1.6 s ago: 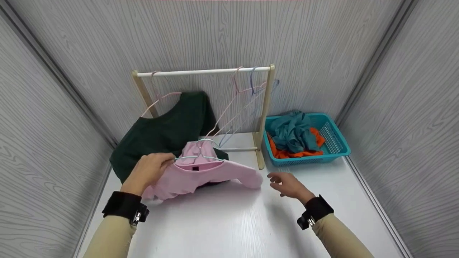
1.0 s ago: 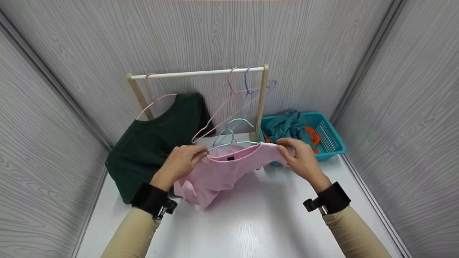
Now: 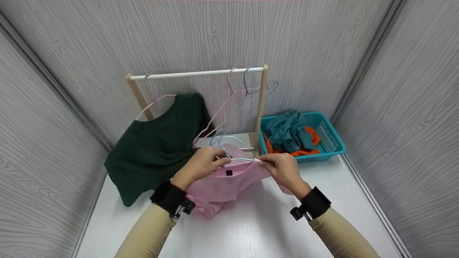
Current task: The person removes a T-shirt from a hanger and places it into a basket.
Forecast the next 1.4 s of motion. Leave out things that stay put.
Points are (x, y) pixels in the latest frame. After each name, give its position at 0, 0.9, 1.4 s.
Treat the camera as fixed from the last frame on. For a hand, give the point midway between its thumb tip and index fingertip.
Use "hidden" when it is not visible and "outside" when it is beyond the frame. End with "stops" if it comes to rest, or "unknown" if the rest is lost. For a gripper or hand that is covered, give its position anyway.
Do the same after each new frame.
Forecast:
mint green hanger: (228, 160) (218, 164) (211, 163)
left hand: (227, 157) (217, 160) (209, 159)
right hand: (255, 157) (268, 160) (278, 159)

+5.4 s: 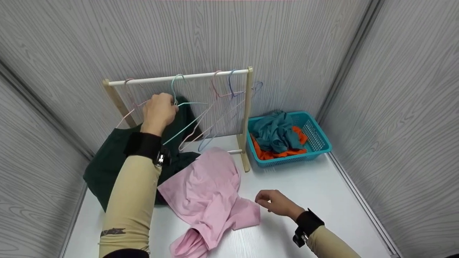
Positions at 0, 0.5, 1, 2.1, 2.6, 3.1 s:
pink T-shirt: (209, 201) (209, 201) (209, 201) (207, 199) (210, 209) (214, 210)
mint green hanger: (177, 115) (186, 107) (186, 114) (191, 111) stops
left hand: (171, 103) (181, 95) (181, 102) (169, 186) (179, 192) (180, 196)
right hand: (254, 199) (255, 200) (248, 204) (207, 214) (219, 215) (226, 202)

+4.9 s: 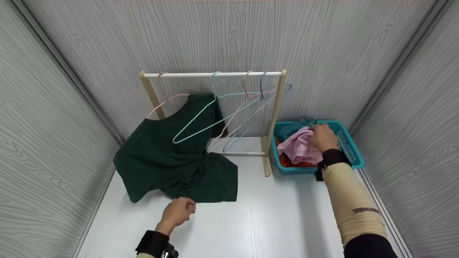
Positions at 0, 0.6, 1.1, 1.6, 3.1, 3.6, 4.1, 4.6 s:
left hand: (192, 203) (196, 203) (200, 201) (202, 190) (142, 125) (151, 122) (145, 113) (133, 125)
right hand: (308, 130) (300, 151) (300, 158) (301, 170) (286, 201) (284, 202) (284, 203) (281, 205)

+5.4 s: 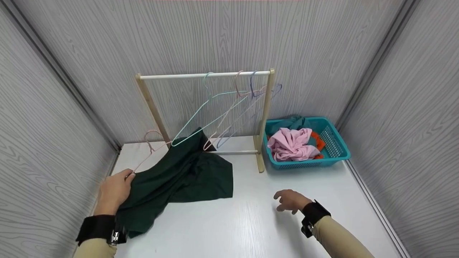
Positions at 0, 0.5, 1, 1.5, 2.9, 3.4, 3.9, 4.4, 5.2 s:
dark green T-shirt: (176, 179) (179, 183) (191, 181) (210, 188) (233, 193) (231, 193) (232, 196) (228, 198) (231, 201)
pink hanger: (154, 156) (162, 173) (183, 172) (209, 166) (213, 171) (205, 172) (211, 172) (226, 165) (240, 160)
left hand: (131, 171) (134, 180) (155, 172) (178, 165) (211, 165) (200, 168) (208, 167) (227, 160) (239, 156)
right hand: (274, 202) (271, 202) (256, 172) (245, 165) (266, 168) (280, 170) (270, 176) (244, 183) (223, 209)

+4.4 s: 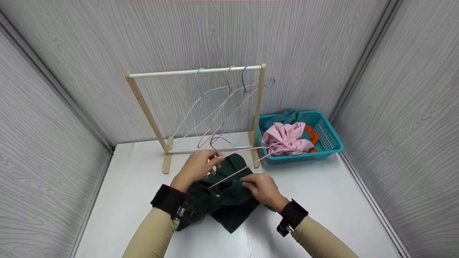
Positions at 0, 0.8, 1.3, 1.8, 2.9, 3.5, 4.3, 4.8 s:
dark green T-shirt: (224, 194) (226, 197) (218, 202) stops
pink hanger: (220, 162) (234, 156) (207, 161) (170, 170) (199, 101) (208, 98) (217, 102) (217, 102)
left hand: (220, 156) (232, 152) (206, 155) (167, 161) (195, 93) (204, 89) (186, 118) (173, 159)
right hand: (238, 179) (218, 205) (231, 201) (245, 199) (260, 196) (261, 199) (243, 188) (220, 203)

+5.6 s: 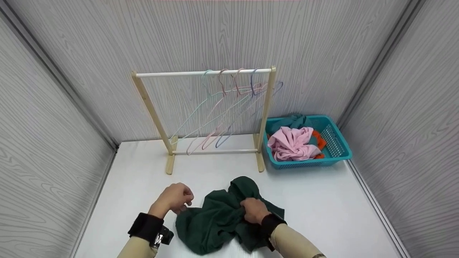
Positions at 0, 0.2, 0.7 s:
dark green T-shirt: (226, 216) (231, 218) (274, 191)
right hand: (243, 208) (247, 199) (280, 165)

